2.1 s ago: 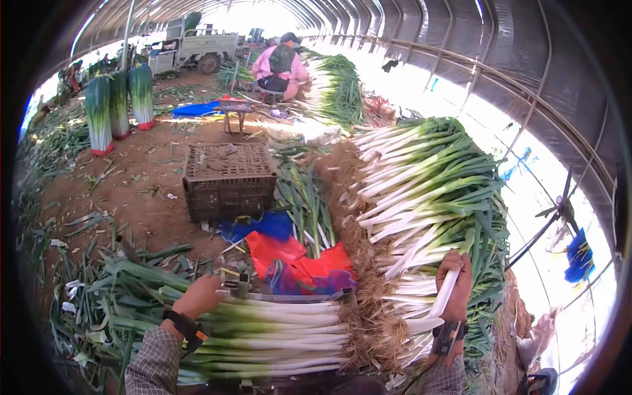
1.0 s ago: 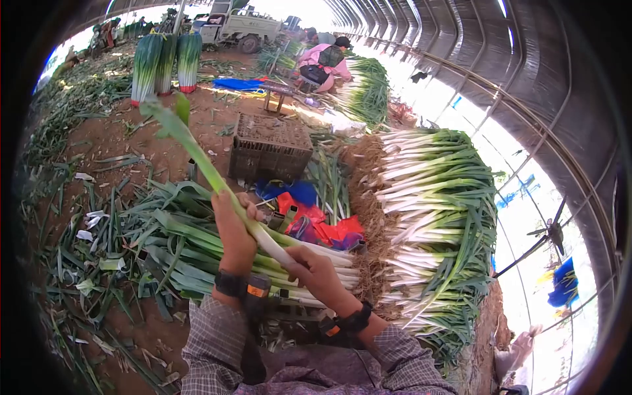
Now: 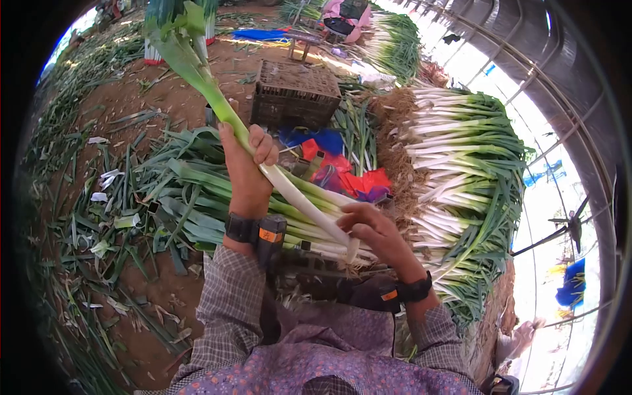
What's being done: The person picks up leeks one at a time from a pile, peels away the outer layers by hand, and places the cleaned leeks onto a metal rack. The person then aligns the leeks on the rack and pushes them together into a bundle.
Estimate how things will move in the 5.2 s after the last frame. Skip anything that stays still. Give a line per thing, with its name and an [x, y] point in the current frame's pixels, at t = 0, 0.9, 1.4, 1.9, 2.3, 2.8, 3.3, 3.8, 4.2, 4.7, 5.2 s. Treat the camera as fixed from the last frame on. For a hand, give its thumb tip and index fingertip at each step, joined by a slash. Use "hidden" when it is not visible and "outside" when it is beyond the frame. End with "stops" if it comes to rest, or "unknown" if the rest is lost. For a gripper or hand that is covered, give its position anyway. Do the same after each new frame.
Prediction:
thick leek with short leaves: [259, 158] [272, 174] [286, 179] [296, 195] [296, 200] [285, 192] [280, 170] [273, 170] [275, 179] [260, 221] [388, 298]
left hand: [226, 122]/[238, 102] [233, 119]/[251, 113] [239, 128]/[251, 131] [244, 122]/[254, 120] [248, 127]/[257, 128] [251, 125]/[261, 127] [259, 127]/[276, 126] [240, 135]/[262, 130] [249, 145]/[257, 146] [220, 175]/[225, 168] [381, 223]/[386, 213]
right hand: [353, 226]/[345, 213] [360, 260]/[359, 242] [371, 263]/[374, 241] [386, 269]/[368, 272] [391, 270]/[359, 277] [369, 286]/[346, 281] [340, 281]/[342, 258] [364, 260]/[364, 254] [353, 268]/[341, 270] [339, 289]/[330, 287] [432, 326]/[423, 322]

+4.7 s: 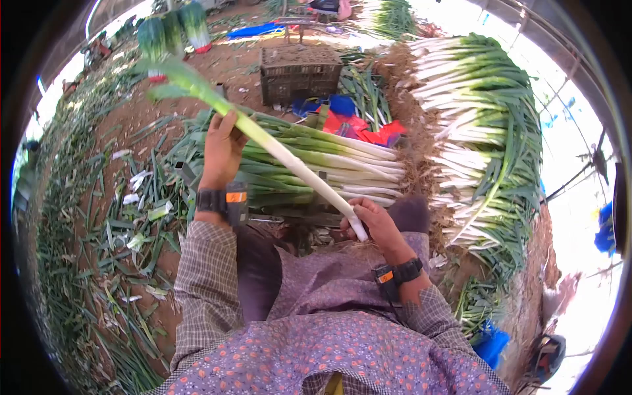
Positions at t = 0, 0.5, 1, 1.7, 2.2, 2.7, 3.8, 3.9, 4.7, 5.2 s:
thick leek with short leaves: [269, 143] [392, 175] [439, 178] [404, 170] [396, 176] [411, 118] hidden hidden hidden hidden
slender leek with long leaves: [487, 198] [487, 198] [487, 198] [487, 198] [487, 198] [487, 198] [487, 198] [492, 193] [519, 230] [529, 225]
outer leek leaf with green tip: hidden hidden hidden hidden hidden hidden hidden hidden [491, 243] [523, 273]
left hand: [230, 113]/[235, 109] [353, 90]/[358, 85] [416, 81]/[420, 81] [403, 116]/[400, 137] [377, 146]/[383, 145] [335, 113]/[341, 113] [344, 114]/[347, 116] [355, 114]/[364, 117] [446, 152]/[448, 152] [535, 225]/[534, 223]
right hand: [356, 205]/[348, 206] [463, 237]/[452, 233] [464, 255]/[467, 247] [449, 243]/[446, 229] [428, 245]/[423, 226] [432, 152]/[422, 151] [473, 221]/[472, 225] [474, 214]/[479, 218] [502, 262]/[503, 250] [493, 276]/[502, 259]

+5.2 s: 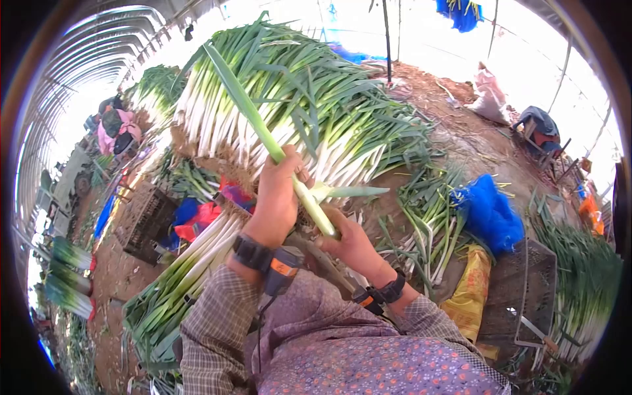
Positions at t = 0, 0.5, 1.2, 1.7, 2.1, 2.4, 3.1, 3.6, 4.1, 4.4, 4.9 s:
slender leek with long leaves: [286, 166] [290, 163] [178, 218] [178, 248] [166, 270] [150, 288] [136, 288] [142, 271] [146, 273] [121, 296] [131, 310]
outer leek leaf with green tip: [351, 192] [376, 211] [463, 269] [435, 164] hidden hidden hidden hidden hidden hidden hidden
pale leek sheath: hidden hidden hidden hidden hidden hidden hidden [177, 250] [233, 237] [290, 235] hidden
left hand: [296, 154]/[299, 150] [312, 142]/[307, 124] [99, 190]/[97, 202] [131, 251]/[127, 261] [120, 272]/[124, 281] [107, 285]/[110, 287] [103, 285]/[102, 285] [101, 278]/[103, 276] [93, 276]/[90, 281] [86, 300]/[85, 308] [98, 325]/[100, 328]
right hand: [317, 239]/[318, 210] [401, 200]/[399, 206] [470, 262]/[468, 256] [438, 166]/[436, 168] [175, 376]/[158, 368] [197, 285]/[189, 276] [175, 313]/[172, 308] [175, 294]/[176, 290] [211, 266]/[203, 262] [347, 182]/[340, 185] [204, 290]/[197, 281]

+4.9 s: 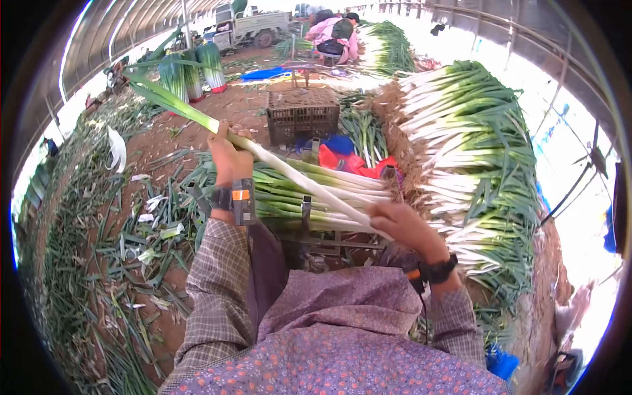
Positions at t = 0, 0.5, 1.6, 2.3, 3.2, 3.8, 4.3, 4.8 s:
slender leek with long leaves: [259, 151] [247, 165] [290, 213] [291, 213] [300, 214] stops
slim white and green leek: hidden hidden hidden hidden hidden [474, 234] [462, 244] [434, 165]
left hand: [224, 122]/[222, 126] [194, 135]/[196, 140] [279, 198]/[283, 191] [285, 197]/[290, 187] [290, 201]/[295, 194] [272, 206]/[280, 196] [291, 200]/[297, 194] [281, 199]/[284, 188]
right hand: [373, 221]/[370, 208] [410, 237]/[411, 236] [375, 214]/[375, 208] [370, 209]/[372, 202] [401, 192]/[399, 186] [454, 230]/[452, 233] [430, 279]/[428, 276] [432, 173]/[429, 160]

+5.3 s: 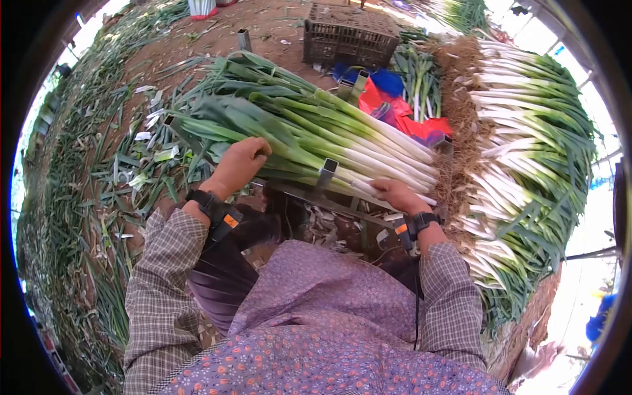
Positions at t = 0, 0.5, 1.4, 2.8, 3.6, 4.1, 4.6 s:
slim white and green leek: [296, 163] [321, 167] [305, 164] [306, 167] [320, 165] stops
left hand: [261, 156]/[265, 150] [298, 156]/[318, 137] [298, 160]/[304, 146] [290, 160]/[295, 154] [306, 152]/[313, 142] [298, 156]/[311, 152] [301, 162]/[309, 151]
right hand: [375, 194]/[367, 180] [418, 198]/[418, 190] [390, 206]/[390, 193] [396, 206]/[393, 198] [419, 193]/[422, 189] [412, 200]/[411, 195] [489, 258]/[490, 256]

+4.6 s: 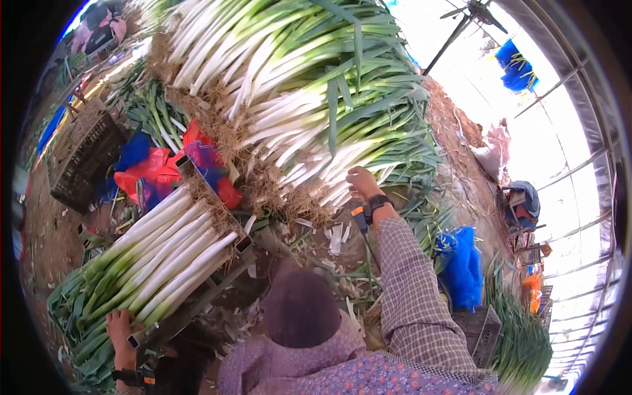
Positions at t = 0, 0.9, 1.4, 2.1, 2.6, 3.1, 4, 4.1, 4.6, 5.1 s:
white and green leek: [380, 173] [404, 196] [256, 128] [132, 321] [137, 308] hidden hidden hidden hidden hidden
leek with shaggy roots: hidden hidden hidden hidden hidden [361, 177] [356, 147] [297, 196] hidden hidden
left hand: [136, 330]/[128, 320] [134, 326]/[124, 317] [142, 341]/[134, 326] [122, 326]/[117, 319] [131, 318]/[129, 315] [137, 319]/[128, 313] [120, 306]/[117, 302] [104, 303]/[103, 298] unknown
right hand: [345, 179]/[345, 173] [404, 196]/[399, 194] [223, 156]/[246, 95] [188, 257]/[182, 259] [199, 255]/[196, 250] [333, 202]/[331, 196] [347, 164]/[336, 145] [289, 237]/[272, 166] outside outside

